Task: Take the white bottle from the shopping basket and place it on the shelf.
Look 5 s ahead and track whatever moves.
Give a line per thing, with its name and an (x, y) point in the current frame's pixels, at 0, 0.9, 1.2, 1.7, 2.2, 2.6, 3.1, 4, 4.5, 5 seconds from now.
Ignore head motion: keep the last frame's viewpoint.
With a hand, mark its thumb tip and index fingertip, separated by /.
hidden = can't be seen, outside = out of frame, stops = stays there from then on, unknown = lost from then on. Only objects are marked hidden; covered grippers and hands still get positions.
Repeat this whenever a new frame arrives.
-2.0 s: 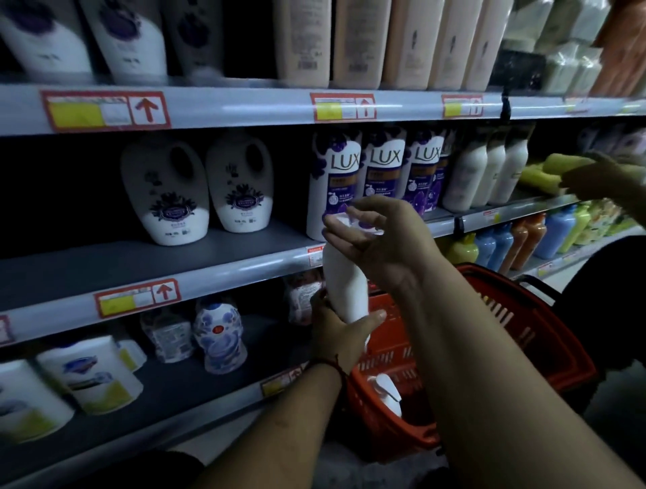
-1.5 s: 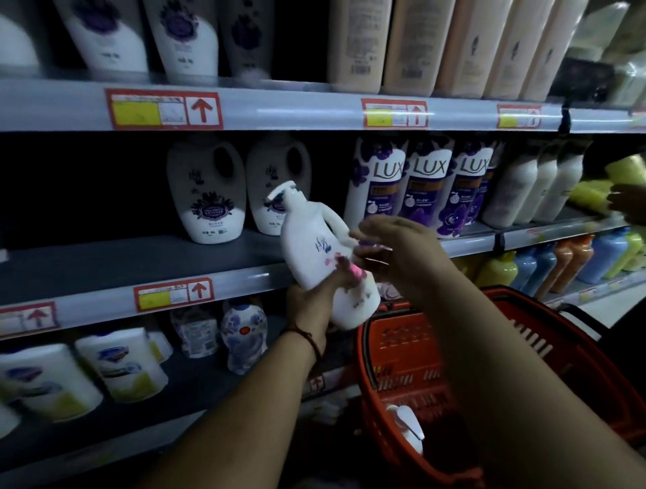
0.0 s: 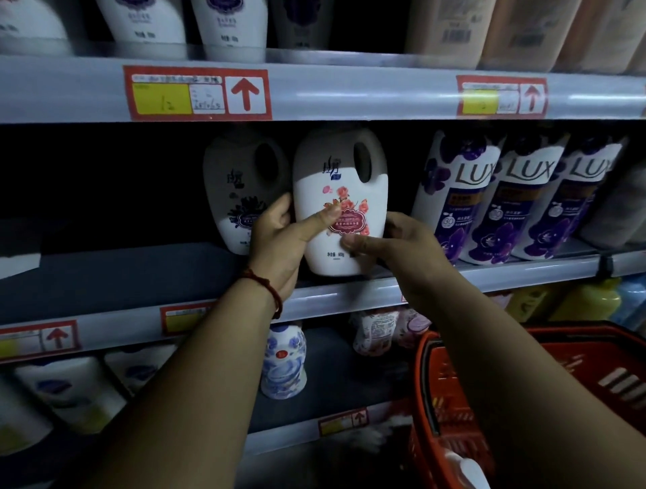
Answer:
white pump bottle with red rose label: (467, 474) (467, 474) (467, 474) (467, 474) (467, 474) (467, 474) (471, 470) (522, 368) (397, 288) (293, 285)
left hand: (337, 215)/(325, 199) (348, 248)/(321, 239) (321, 271)/(310, 250) (429, 377)/(425, 323) (501, 472)/(517, 439) outside/(487, 466) (490, 449)/(480, 449) (546, 438)/(512, 335) (432, 384)/(355, 265) (306, 331)/(311, 300)
right hand: (346, 243)/(352, 226) (342, 258)/(356, 234) (366, 279)/(369, 241) (458, 381)/(454, 320) outside/(527, 445) outside/(516, 467) outside/(527, 463) (536, 368)/(550, 350) (456, 258)/(412, 279) (308, 276)/(293, 275)

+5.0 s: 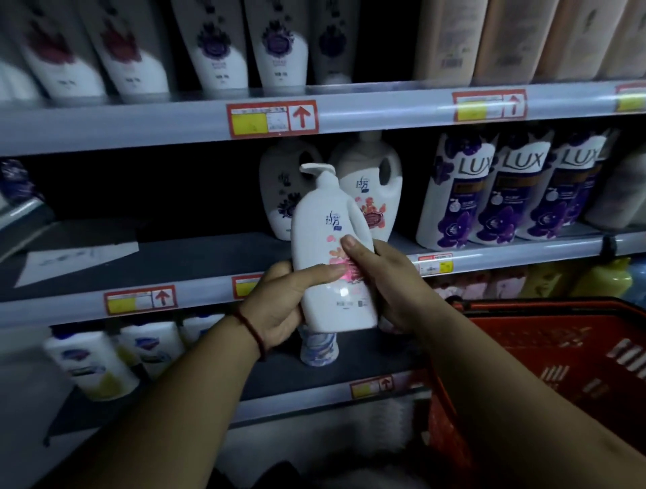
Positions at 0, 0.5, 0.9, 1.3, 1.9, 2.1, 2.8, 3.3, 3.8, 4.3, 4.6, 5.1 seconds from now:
white pump bottle with red rose label: (332, 254) (299, 227) (297, 203) (293, 198) stops
left hand: (346, 277)/(347, 261) (296, 233)/(295, 222) (291, 217)/(282, 200) (285, 219)/(273, 195) (291, 227)/(275, 218) (292, 229)/(276, 219) (310, 228)/(274, 216) (314, 226)/(272, 212) (311, 230)/(275, 217) (312, 229)/(277, 215) (316, 227)/(279, 213) (314, 228)/(274, 209)
right hand: (345, 242)/(333, 245) (308, 256)/(311, 216) (299, 230)/(312, 190) (294, 223)/(311, 192) (289, 238)/(307, 220) (332, 218)/(338, 214) (350, 228)/(387, 186) (340, 225)/(386, 184) (343, 226)/(385, 184) (349, 224)/(389, 185) stops

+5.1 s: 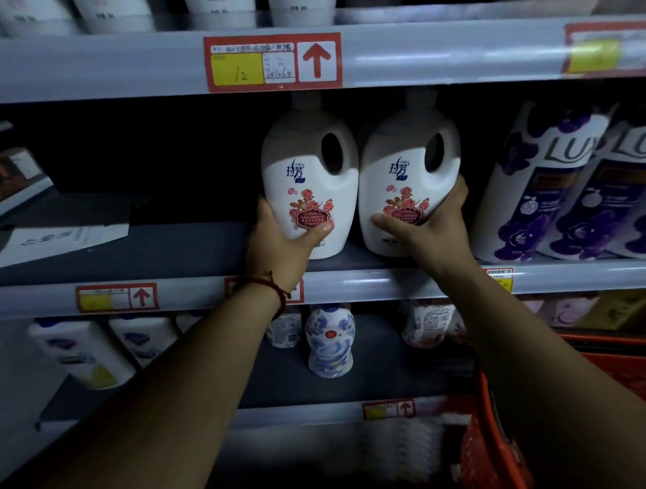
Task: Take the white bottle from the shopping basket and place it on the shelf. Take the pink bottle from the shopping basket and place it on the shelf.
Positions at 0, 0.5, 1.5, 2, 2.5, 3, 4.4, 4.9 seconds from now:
white pump bottle with red rose label: (410, 181) (408, 181) (396, 192) hidden hidden hidden hidden hidden
white pump bottle with red rose label: (310, 181) (309, 182) (303, 196) hidden hidden hidden hidden hidden
pink floral bottle: (427, 323) (427, 323) (427, 323) (427, 323) (432, 309) (387, 316) (377, 299) (375, 300)
left hand: (330, 223)/(282, 196) (334, 251)/(306, 237) (399, 380)/(394, 353) (401, 334)/(394, 320) (416, 330)/(412, 317) (396, 352)/(363, 323) (386, 349)/(375, 334) (414, 317)/(409, 313)
right hand: (375, 217)/(438, 170) (401, 244)/(432, 211) (422, 372)/(428, 360) (419, 359)/(421, 347) unknown

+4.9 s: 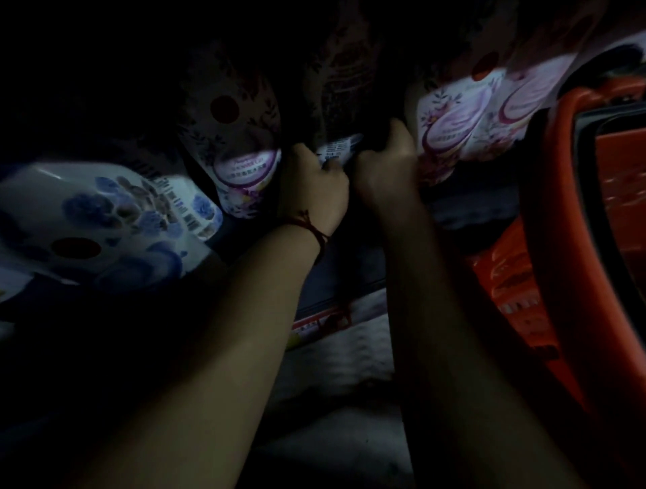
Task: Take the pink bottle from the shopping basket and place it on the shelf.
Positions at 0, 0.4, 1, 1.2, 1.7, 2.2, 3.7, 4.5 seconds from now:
pink floral bottle: (341, 91) (339, 114) (342, 148) (345, 135) (361, 145) (352, 139) (339, 85) (338, 91)
left hand: (330, 158)/(321, 155) (326, 214)/(317, 154) (352, 229)/(314, 184) (375, 216)/(327, 169) (356, 220)/(331, 209) (319, 208)/(314, 190) (334, 197)/(349, 154) (258, 227)/(212, 178)
right hand: (357, 155)/(359, 138) (351, 182)/(356, 138) (374, 222)/(369, 189) (386, 227)/(372, 195) (377, 211)/(392, 166) (371, 205)/(378, 180) (356, 179)/(343, 150) (302, 212)/(287, 172)

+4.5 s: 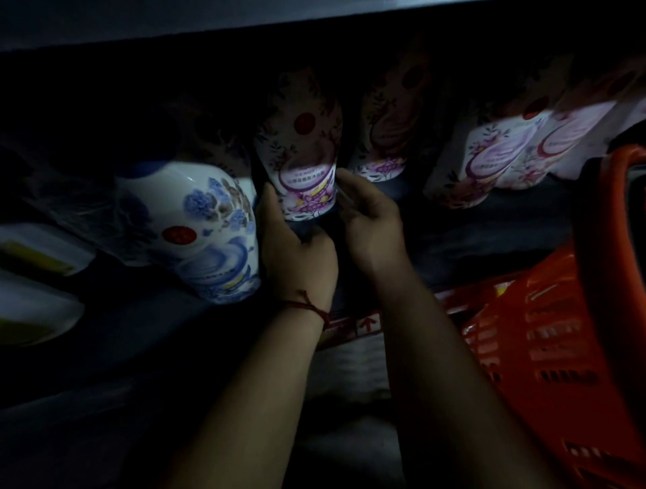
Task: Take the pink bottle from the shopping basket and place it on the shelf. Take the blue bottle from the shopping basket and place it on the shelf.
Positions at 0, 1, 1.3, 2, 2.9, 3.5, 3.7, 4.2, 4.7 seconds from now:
pink floral bottle: (301, 144) (414, 146) (411, 165) stops
blue floral bottle: (194, 230) (194, 230) (194, 230) (194, 230) (313, 196) (357, 190) stops
left hand: (308, 232)/(268, 183) (394, 237)/(375, 185) (372, 272)/(369, 210) (164, 360)/(133, 294) (268, 294)/(264, 232) (135, 302)/(87, 261) (124, 283)/(57, 237) (115, 286)/(91, 254) (126, 319)/(108, 265)
right hand: (346, 222)/(335, 183) (399, 200)/(412, 198) (390, 217)/(406, 203) (267, 314)/(284, 262) (316, 256)/(319, 201) (213, 297)/(206, 277) (159, 266)/(161, 228) (162, 248)/(135, 207) (135, 301)/(135, 250)

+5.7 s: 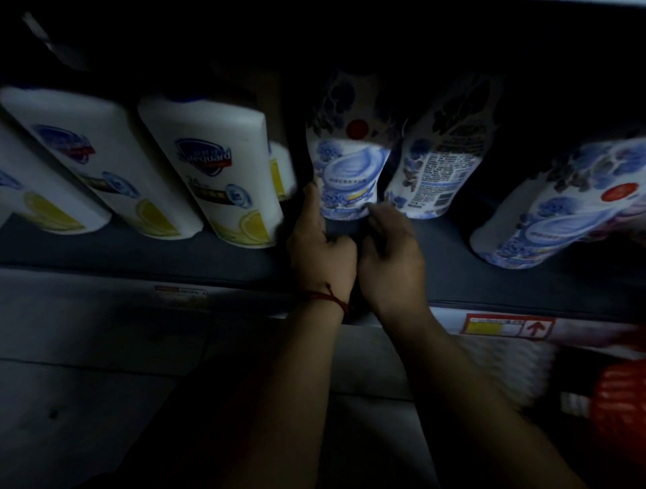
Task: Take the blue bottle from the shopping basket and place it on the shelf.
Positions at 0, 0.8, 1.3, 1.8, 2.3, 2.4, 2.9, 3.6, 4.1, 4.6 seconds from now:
blue floral bottle: (444, 149) (444, 149) (444, 149) (452, 145) (464, 167) (471, 163) (452, 156) (450, 150) (445, 149) (445, 145)
left hand: (336, 240)/(315, 184) (327, 227)/(313, 176) (404, 218)/(413, 204) (428, 213)/(408, 162) (407, 231)/(415, 202) (406, 237)/(421, 211) (428, 227)/(395, 170) (413, 237)/(394, 182) (396, 234)/(391, 192) (406, 238)/(394, 188)
right hand: (367, 243)/(365, 209) (367, 235)/(375, 179) (437, 235)/(444, 206) (466, 223)/(464, 172) (446, 212)/(446, 205) (423, 212)/(443, 195) (421, 199)/(445, 178) (423, 210)/(444, 173) (425, 217)/(445, 177) (422, 232)/(444, 176)

